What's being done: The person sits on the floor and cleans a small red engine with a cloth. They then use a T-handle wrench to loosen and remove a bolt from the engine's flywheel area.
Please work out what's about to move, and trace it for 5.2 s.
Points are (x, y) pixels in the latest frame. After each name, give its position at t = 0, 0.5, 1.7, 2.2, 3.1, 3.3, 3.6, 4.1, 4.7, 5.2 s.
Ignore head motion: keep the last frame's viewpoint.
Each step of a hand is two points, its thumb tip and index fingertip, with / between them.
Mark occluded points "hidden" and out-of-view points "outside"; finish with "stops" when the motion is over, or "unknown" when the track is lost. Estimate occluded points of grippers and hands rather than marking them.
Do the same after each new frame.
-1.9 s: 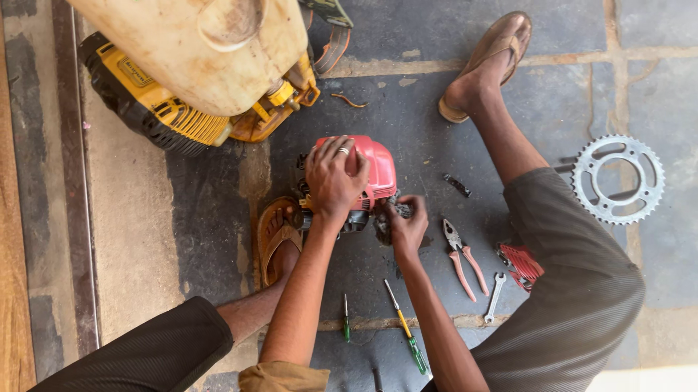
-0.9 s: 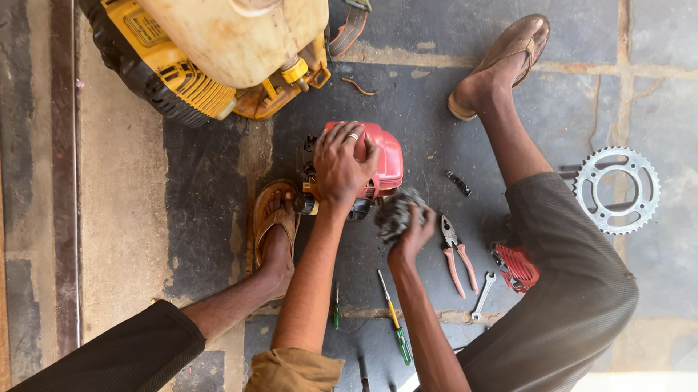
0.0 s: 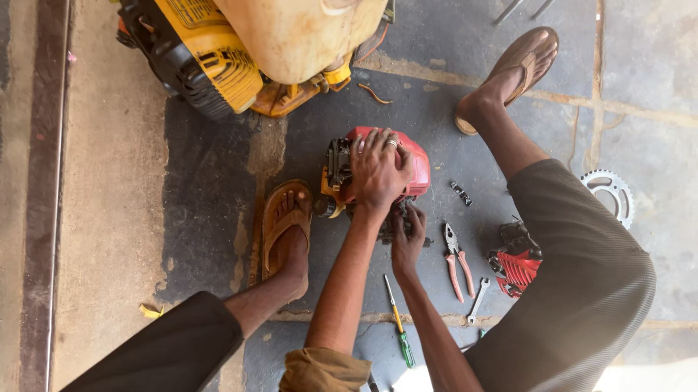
dark grey cleaning rag: (397, 222) (392, 238) (400, 224) (397, 214) (399, 212) (406, 212) (403, 210) (395, 230) (356, 258) (398, 270)
larger engine with faded red cover: (380, 171) (383, 172) (407, 170) (402, 169) (401, 171) (400, 172) (396, 172) (396, 173) (397, 180) (397, 192)
left hand: (401, 149)/(393, 137) (403, 148)/(394, 137) (410, 145)/(405, 131) (408, 149)/(402, 132) (406, 150)/(400, 132) (407, 151)/(401, 133) (405, 151)/(398, 134) (407, 150)/(398, 133) (411, 157)/(407, 140) (410, 157)/(404, 150)
right hand: (397, 214)/(403, 204) (409, 219)/(408, 220) (414, 224)/(420, 219) (407, 203)/(411, 200) (406, 205)/(412, 202) (411, 206)/(423, 195) (411, 206)/(419, 199) (406, 228)/(416, 228) (349, 264)/(349, 249) (398, 279)/(396, 249)

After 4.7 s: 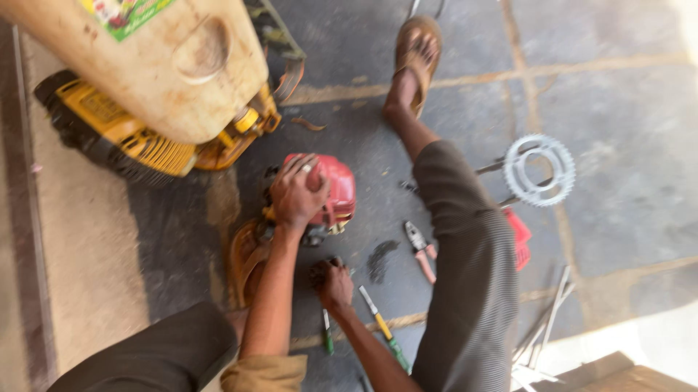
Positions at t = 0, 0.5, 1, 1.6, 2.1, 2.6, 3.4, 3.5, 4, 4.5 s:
dark grey cleaning rag: (322, 274) (333, 276) (472, 333) (450, 306) (409, 299) (435, 348) hidden hidden hidden (429, 351)
larger engine with faded red cover: (315, 196) (320, 206) (312, 220) (304, 212) (303, 196) (305, 191) (305, 190) (305, 188) (307, 191) (301, 204)
pink-handled pliers: (421, 248) (421, 248) (421, 248) (411, 252) (401, 256) (434, 305) (438, 314) (439, 316) (442, 322) (442, 322)
left hand: (319, 173)/(313, 159) (317, 173)/(316, 167) (315, 177)/(317, 172) (305, 175)/(305, 168) (300, 163)/(303, 157) (301, 155)/(305, 151) (292, 162)/(296, 156) (290, 163)/(296, 153) (313, 168)/(296, 154) (307, 178)/(294, 163)
right hand: (316, 282)/(313, 267) (336, 284)/(326, 258) (463, 326)/(463, 306) (439, 296)/(449, 293) (409, 280)/(426, 262) (433, 315)/(445, 314) (355, 76)/(363, 69) (354, 78)/(362, 71) (378, 241)/(381, 234) (433, 354)/(436, 336)

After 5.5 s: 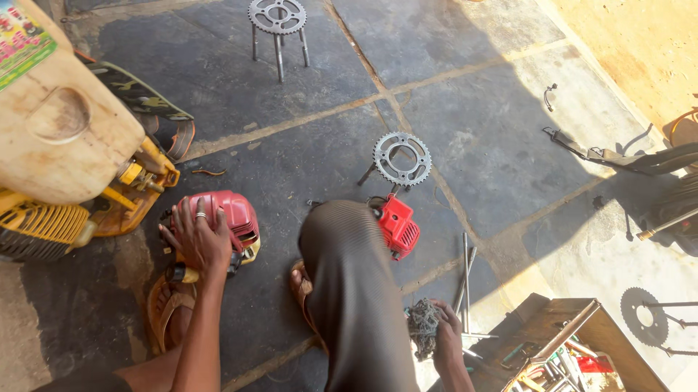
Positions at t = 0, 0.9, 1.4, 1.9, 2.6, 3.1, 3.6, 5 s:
dark grey cleaning rag: (423, 323) (383, 177) (348, 177) (408, 204) (407, 206) (407, 218) (390, 256) (378, 241)
small bright red engine: (396, 225) (390, 213) (356, 216) (385, 202) (393, 198) (393, 201) (368, 215) (357, 225)
left hand: (224, 211)/(206, 199) (378, 238)/(379, 182) (364, 246)/(343, 197) (386, 235)/(372, 182) (397, 228)/(377, 178) (393, 232)/(376, 182) (354, 247)/(355, 190) (346, 237)/(377, 206)
right hand: (435, 315)/(430, 305) (394, 201)/(395, 184) (361, 212)/(355, 192) (426, 225)/(430, 215) (396, 231)/(407, 222) (394, 236)/(404, 226) (390, 271)/(388, 260) (369, 249)/(376, 249)

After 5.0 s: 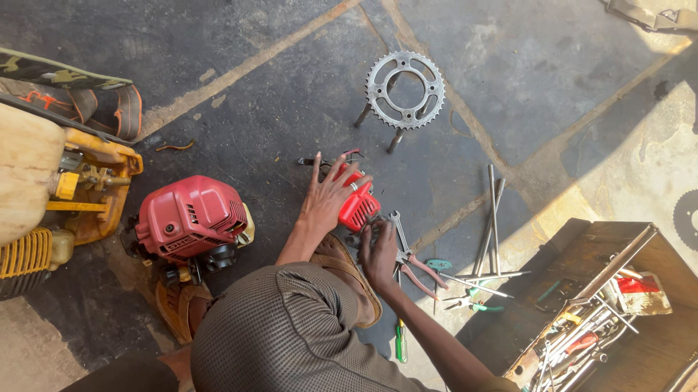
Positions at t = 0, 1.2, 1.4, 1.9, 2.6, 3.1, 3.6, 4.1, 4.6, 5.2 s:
dark grey cleaning rag: (373, 231) (361, 174) (361, 168) (382, 241) (401, 237) stops
small bright red engine: (351, 199) (333, 186) (332, 185) (329, 190) (312, 195) (333, 188) stops
left hand: (342, 210)/(371, 174) (353, 175)/(335, 152) (354, 182)/(336, 153) (348, 182)/(333, 157) (318, 200)/(295, 171) (315, 178)/(309, 164) (341, 196)/(325, 172) (356, 209)/(345, 188) (359, 206)/(343, 190) (356, 203)/(335, 182)
right hand: (369, 225)/(376, 224) (355, 166)/(355, 158) (352, 160)/(354, 153) (369, 234)/(370, 221) (345, 169)/(337, 175) (362, 176)/(369, 173) (367, 195)/(372, 194) stops

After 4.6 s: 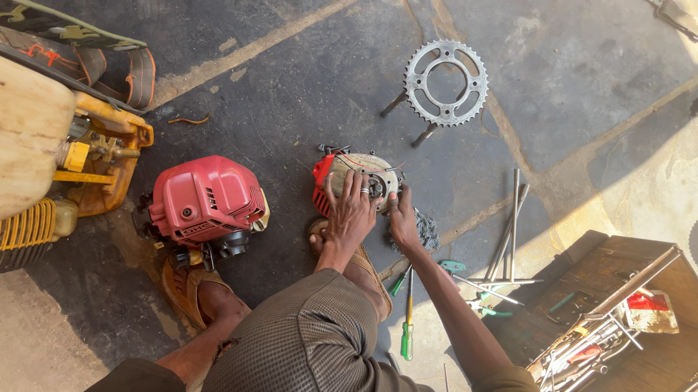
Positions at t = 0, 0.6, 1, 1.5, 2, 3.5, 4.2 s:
small bright red engine: (356, 184) (352, 183) (348, 177) (345, 174) (337, 175) stops
teal T-handle wrench: (454, 268) (454, 268) (454, 268) (454, 268) (457, 269) (371, 144) (404, 181)
left hand: (380, 199)/(363, 182) (377, 196)/(357, 173) (370, 197)/(356, 171) (348, 201)/(347, 173) (356, 201)/(340, 180) (348, 203)/(338, 192) (352, 202)/(338, 180)
right hand: (393, 192)/(397, 184) (388, 189)/(392, 187) (384, 197)/(388, 197) (360, 209)/(366, 208) (455, 265)/(462, 252) (339, 149)/(352, 143) (385, 192)/(388, 182)

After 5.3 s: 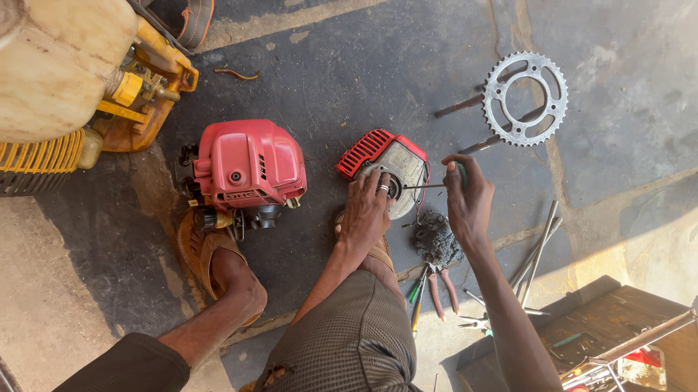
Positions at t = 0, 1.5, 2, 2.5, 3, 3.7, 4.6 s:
teal T-handle wrench: (456, 180) (427, 184) (429, 189) (421, 187) (412, 186) (408, 166) (384, 138)
left hand: (393, 200)/(385, 176) (396, 202)/(388, 176) (411, 215)/(400, 176) (411, 179)/(390, 159) (393, 195)/(396, 167) (385, 192)/(382, 169) (399, 203)/(387, 148)
right hand: (450, 163)/(445, 163) (417, 190)/(419, 184) (428, 182)/(431, 177) (430, 171)/(433, 170) (403, 191)/(415, 194) (461, 195)/(464, 177) (468, 344)/(467, 346)

